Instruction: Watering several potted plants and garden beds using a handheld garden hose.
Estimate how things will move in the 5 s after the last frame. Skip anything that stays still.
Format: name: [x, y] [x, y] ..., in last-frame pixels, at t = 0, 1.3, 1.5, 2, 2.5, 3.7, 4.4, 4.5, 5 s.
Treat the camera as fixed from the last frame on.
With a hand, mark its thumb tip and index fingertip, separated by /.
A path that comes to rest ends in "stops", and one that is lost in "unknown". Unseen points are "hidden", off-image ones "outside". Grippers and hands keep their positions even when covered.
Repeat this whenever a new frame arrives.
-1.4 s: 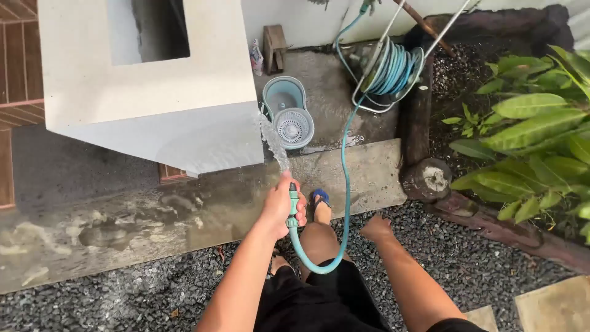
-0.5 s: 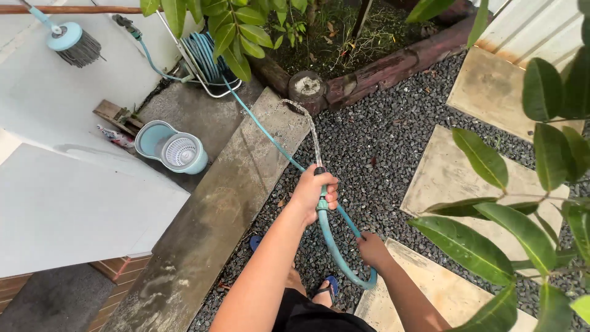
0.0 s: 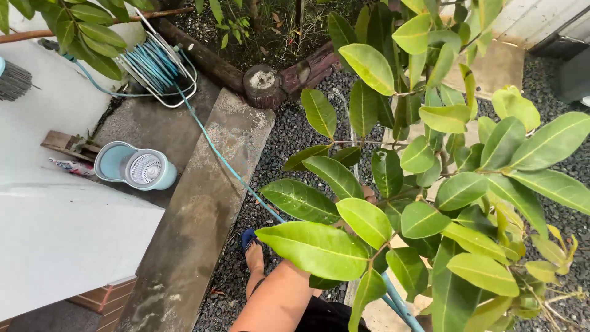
light blue garden hose with green nozzle: [391, 290] [257, 184] [255, 192] [232, 154] [197, 137] [261, 94] [268, 73] [268, 76] [261, 65]
left hand: [344, 172]/[342, 170] [246, 158]/[254, 157] [250, 168]/[260, 167] [235, 164]/[243, 168] [198, 147]/[206, 152] [240, 52]/[249, 57] [248, 29]/[263, 44] [247, 40]/[261, 53] [259, 69]/[273, 81]

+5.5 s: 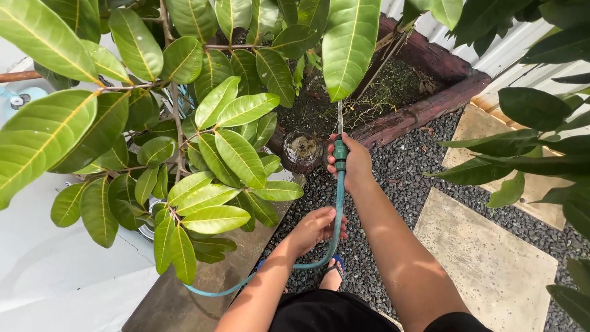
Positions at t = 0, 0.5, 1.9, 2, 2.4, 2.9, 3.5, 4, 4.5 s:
light blue garden hose with green nozzle: [340, 189] [334, 202] [340, 189] [339, 190] [331, 203] [327, 225] [358, 234] [376, 236] [375, 244]
left hand: [334, 211]/[345, 220] [310, 134]/[318, 136] [333, 216]/[341, 232] [332, 217]/[340, 233] [322, 228]/[326, 247] [320, 244]/[322, 264] [351, 250]/[357, 269] [364, 248]/[366, 249] [338, 189]/[352, 187]
right hand: [343, 135]/[331, 138] [330, 146]/[319, 151] [346, 137]/[336, 137] [346, 138]/[336, 138] [342, 153]/[333, 149] [330, 182]/[331, 175] [364, 223]/[357, 209] [382, 211]/[369, 198] [380, 230]/[368, 213]

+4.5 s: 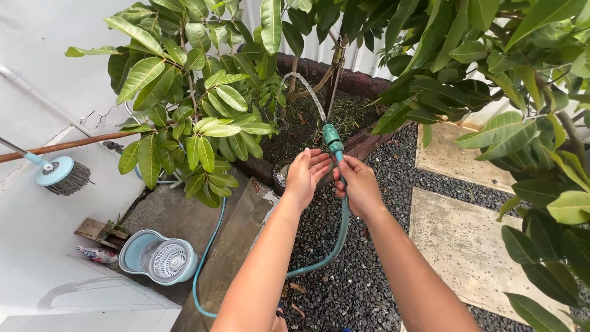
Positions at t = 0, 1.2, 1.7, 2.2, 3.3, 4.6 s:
light blue garden hose with green nozzle: [343, 177] [340, 182] [342, 178] [357, 166] [322, 116] [309, 163]
left hand: [309, 149]/[321, 151] [337, 136]/[336, 142] [332, 108]/[344, 123] [369, 119]/[353, 118] [313, 147]/[321, 147] [314, 111]/[327, 125]
right hand: [342, 162]/[333, 158] [344, 203]/[332, 214] [344, 203]/[333, 214] [358, 188]/[347, 198] [329, 126]/[322, 140] [360, 115]/[354, 117]

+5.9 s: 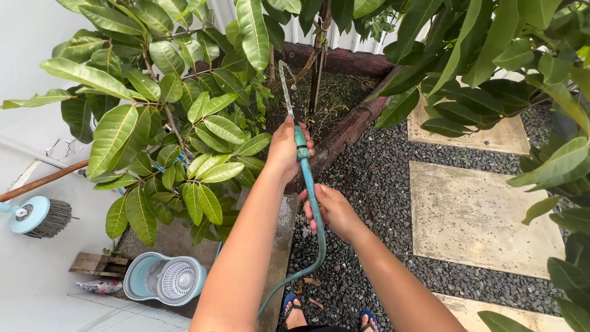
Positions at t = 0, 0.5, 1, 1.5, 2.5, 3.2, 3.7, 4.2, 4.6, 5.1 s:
light blue garden hose with green nozzle: [307, 175] [324, 159] [338, 188] [429, 314] outside outside outside outside outside outside
left hand: [289, 118]/[305, 127] [298, 104]/[316, 111] [318, 117]/[330, 125] [438, 214]/[452, 235] unknown
right hand: [319, 179]/[301, 196] [335, 169]/[322, 192] [349, 202]/[334, 222] [455, 296]/[427, 297] outside outside outside unknown

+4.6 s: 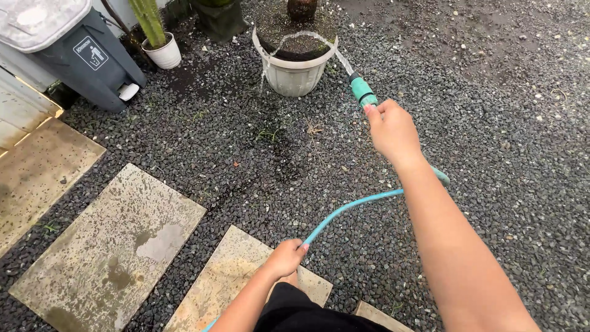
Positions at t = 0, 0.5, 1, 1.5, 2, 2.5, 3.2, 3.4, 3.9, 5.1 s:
light blue garden hose with green nozzle: [372, 111] [402, 51] [433, 11] outside outside outside outside outside outside outside
left hand: [308, 244]/[300, 257] [341, 178]/[337, 187] [406, 121]/[402, 129] [426, 73]/[424, 82] [422, 64]/[422, 72] [465, 49]/[462, 59] [409, 44]/[409, 52] [394, 3]/[399, 6] outside outside
right hand: [370, 106]/[375, 121] [400, 39]/[404, 54] outside/[442, 8] outside outside outside outside outside outside outside

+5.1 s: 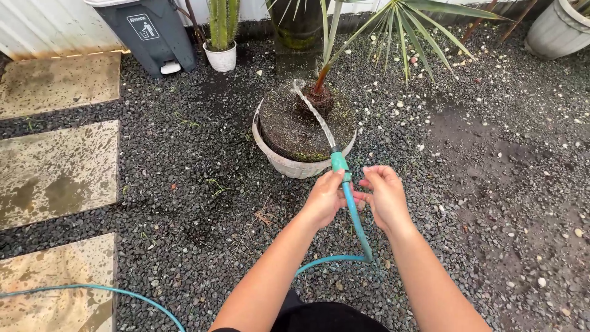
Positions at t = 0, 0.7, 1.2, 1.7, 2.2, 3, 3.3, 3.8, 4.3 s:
light blue garden hose with green nozzle: [349, 198] [351, 223] [342, 212] [352, 219] [355, 227] [356, 219] [360, 221] [363, 233] [357, 241]
left hand: [342, 171]/[351, 177] [351, 198]/[360, 203] [341, 188]/[350, 192] [355, 193]/[362, 200] [360, 204]/[365, 210] [360, 195]/[365, 199] [364, 197]/[369, 201] [366, 210]/[370, 215] [358, 218]/[363, 224]
right hand: [365, 168]/[368, 172] [349, 126]/[354, 146] [354, 168]/[347, 171] [365, 187]/[352, 190] [363, 186]/[361, 184] [360, 176]/[356, 171] [365, 177]/[360, 172] [366, 190]/[362, 185] [356, 200]/[358, 192]

